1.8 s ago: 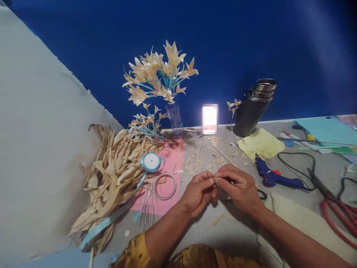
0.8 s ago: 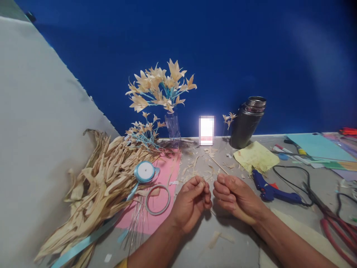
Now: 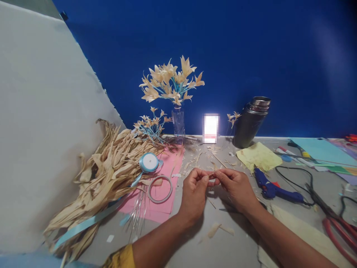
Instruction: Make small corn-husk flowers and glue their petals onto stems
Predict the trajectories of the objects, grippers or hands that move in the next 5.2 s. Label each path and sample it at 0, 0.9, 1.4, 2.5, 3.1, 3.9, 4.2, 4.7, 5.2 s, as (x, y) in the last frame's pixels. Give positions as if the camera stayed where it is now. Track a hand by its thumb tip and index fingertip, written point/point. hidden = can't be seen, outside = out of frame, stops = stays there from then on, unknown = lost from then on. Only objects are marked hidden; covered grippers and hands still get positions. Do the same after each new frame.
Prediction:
thin wire stem with husk tip: (208, 191) (213, 182) (221, 187) (207, 193) (207, 190) (203, 184) (205, 188) (203, 186) (212, 183)
left hand: (211, 173)/(212, 177) (210, 179)/(213, 187) (217, 184)/(222, 192) (211, 175)/(210, 180) (208, 171)/(209, 178) (200, 158)/(197, 166) (206, 164)/(202, 171) (203, 163)/(199, 171) (218, 166)/(219, 168)
right hand: (213, 170)/(213, 181) (214, 173)/(217, 186) (217, 170)/(219, 179) (209, 177)/(208, 176) (212, 174)/(213, 179) (218, 173)/(218, 178) (222, 144)/(222, 148) (223, 146)/(221, 146) (228, 166)/(231, 175)

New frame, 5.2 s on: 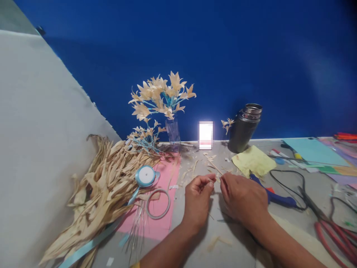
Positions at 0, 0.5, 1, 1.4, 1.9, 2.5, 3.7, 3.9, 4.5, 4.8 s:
small black-handled scissors: (229, 221) (229, 221) (229, 221) (229, 221) (229, 221) (229, 221) (229, 221) (246, 225) (235, 205) (228, 215)
thin wire stem with husk tip: (210, 199) (225, 205) (223, 210) (217, 206) (216, 207) (212, 208) (210, 212) (211, 214) (207, 211) (212, 214)
small corn-husk petal: hidden hidden (227, 197) (227, 190) (221, 196) (222, 194) (204, 197) (206, 199) (208, 191) (212, 191)
left hand: (215, 182)/(215, 184) (222, 194)/(216, 195) (226, 200)/(228, 201) (221, 195)/(220, 197) (222, 195)/(215, 195) (218, 191)/(213, 192) (207, 197)/(200, 199) (209, 200)/(201, 202) (207, 192)/(202, 195) (214, 192)/(208, 198)
right hand: (224, 179)/(228, 188) (233, 194)/(228, 196) (230, 192)/(226, 192) (230, 193)/(227, 197) (227, 200)/(223, 195) (229, 197)/(225, 196) (252, 215)/(254, 219) (258, 223)/(255, 224) (235, 215)/(219, 209) (228, 233)/(226, 233)

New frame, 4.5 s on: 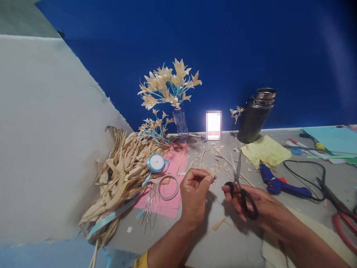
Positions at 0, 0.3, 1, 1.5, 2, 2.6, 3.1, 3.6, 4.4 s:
small black-handled scissors: (238, 186) (228, 195) (231, 193) (231, 194) (232, 193) (238, 191) (250, 188) (239, 202) (238, 200)
small corn-husk petal: (212, 174) (216, 174) (219, 176) (219, 177) (221, 177) (225, 178) (221, 175) (223, 176) (225, 177)
left hand: (211, 175)/(207, 178) (217, 175)/(212, 180) (220, 177)/(214, 182) (221, 177)/(215, 183) (223, 178)/(218, 182) (226, 179)/(221, 182) (223, 180)/(217, 182) (225, 179)/(219, 184) (225, 180)/(221, 184)
right hand: (238, 196)/(223, 192) (230, 210)/(229, 213) (232, 207)/(234, 216) (226, 206)/(235, 216) (224, 207)/(235, 216) (233, 196)/(232, 209) (236, 199)/(234, 202) (226, 208)/(235, 221) (226, 210)/(233, 221)

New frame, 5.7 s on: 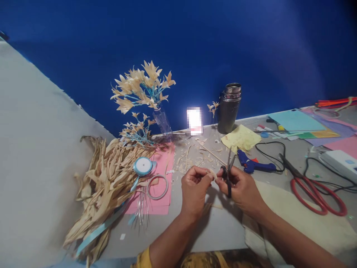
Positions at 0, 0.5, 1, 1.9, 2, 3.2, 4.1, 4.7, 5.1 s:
small black-handled scissors: (228, 173) (227, 182) (226, 180) (224, 179) (224, 179) (224, 179) (221, 188) (204, 183) (208, 182)
thin wire stem with husk tip: (211, 185) (199, 180) hidden hidden hidden (213, 150) (193, 174) (193, 172) (196, 172)
small corn-husk petal: (214, 175) (202, 164) (210, 156) (218, 147) (221, 148) (220, 161) hidden hidden hidden
left hand: (213, 175)/(209, 177) (203, 161)/(198, 166) (211, 155)/(206, 159) (220, 145)/(214, 149) (220, 145)/(215, 149) (215, 144)/(210, 148) (189, 160)/(186, 161) (192, 157)/(190, 159) (195, 158)/(191, 161)
right hand: (215, 181)/(217, 179) (229, 187)/(235, 186) (236, 187)/(230, 176) (223, 149)/(220, 150) (222, 146)/(220, 149) (226, 160)/(222, 162) (234, 190)/(233, 190) (200, 201)/(203, 197) (204, 191)/(211, 201)

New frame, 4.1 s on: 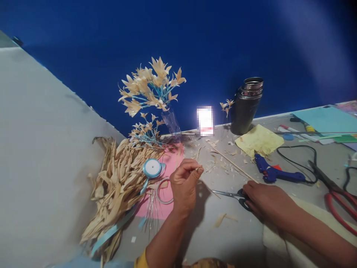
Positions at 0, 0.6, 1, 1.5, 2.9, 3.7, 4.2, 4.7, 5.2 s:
small black-handled scissors: (237, 197) (220, 195) (224, 194) (227, 191) (233, 199) stops
blue hot glue gun: (273, 173) (273, 173) (273, 173) (273, 173) (273, 173) (273, 173) (273, 173) (267, 169) (277, 164)
thin wire stem with husk tip: (208, 185) (208, 183) (211, 183) (216, 185) (212, 168) (228, 170) (235, 156) hidden hidden
small corn-husk petal: hidden hidden hidden hidden hidden (234, 169) (237, 149) (240, 145) (241, 145)
left hand: (203, 169)/(199, 169) (206, 166)/(204, 167) (209, 167)/(204, 169) (218, 169)/(213, 170) (213, 155)/(208, 159) (234, 163)/(230, 164) (241, 147)/(237, 147) (240, 142)/(238, 142) (242, 142)/(241, 143)
right hand: (251, 200)/(250, 199) (215, 215)/(217, 209) (220, 205)/(227, 215) (222, 203)/(227, 211) (231, 169)/(232, 170) (236, 166)/(236, 171) (266, 180)/(262, 182) (281, 177)/(268, 164) (273, 170)/(272, 166)

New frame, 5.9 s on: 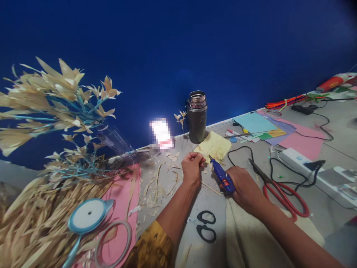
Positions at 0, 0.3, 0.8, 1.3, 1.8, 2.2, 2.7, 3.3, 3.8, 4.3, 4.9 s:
thin wire stem with husk tip: (202, 165) (203, 165) (203, 164) (203, 163) (215, 169) (212, 173) (209, 180) (210, 179) (210, 179) (208, 180) (211, 178)
small corn-husk petal: (205, 160) (205, 159) (204, 159) (205, 159) (218, 164) (215, 165) (213, 175) (214, 172) stops
left hand: (204, 153)/(199, 156) (204, 153)/(199, 156) (203, 153)/(197, 155) (204, 153)/(198, 155) (216, 165)/(219, 168) (215, 165)/(214, 165) (216, 177)/(207, 167) (214, 176)/(212, 172) (213, 175)/(211, 173) (212, 174)/(204, 170) (215, 177)/(210, 174)
right hand: (224, 182)/(223, 183) (225, 181)/(224, 182) (225, 180)/(224, 181) (230, 180)/(226, 177) (222, 163)/(222, 167) (226, 158)/(227, 164) (216, 167)/(217, 171) (215, 168)/(215, 172) (220, 162)/(220, 167) (213, 168)/(214, 172) (215, 169)/(215, 171)

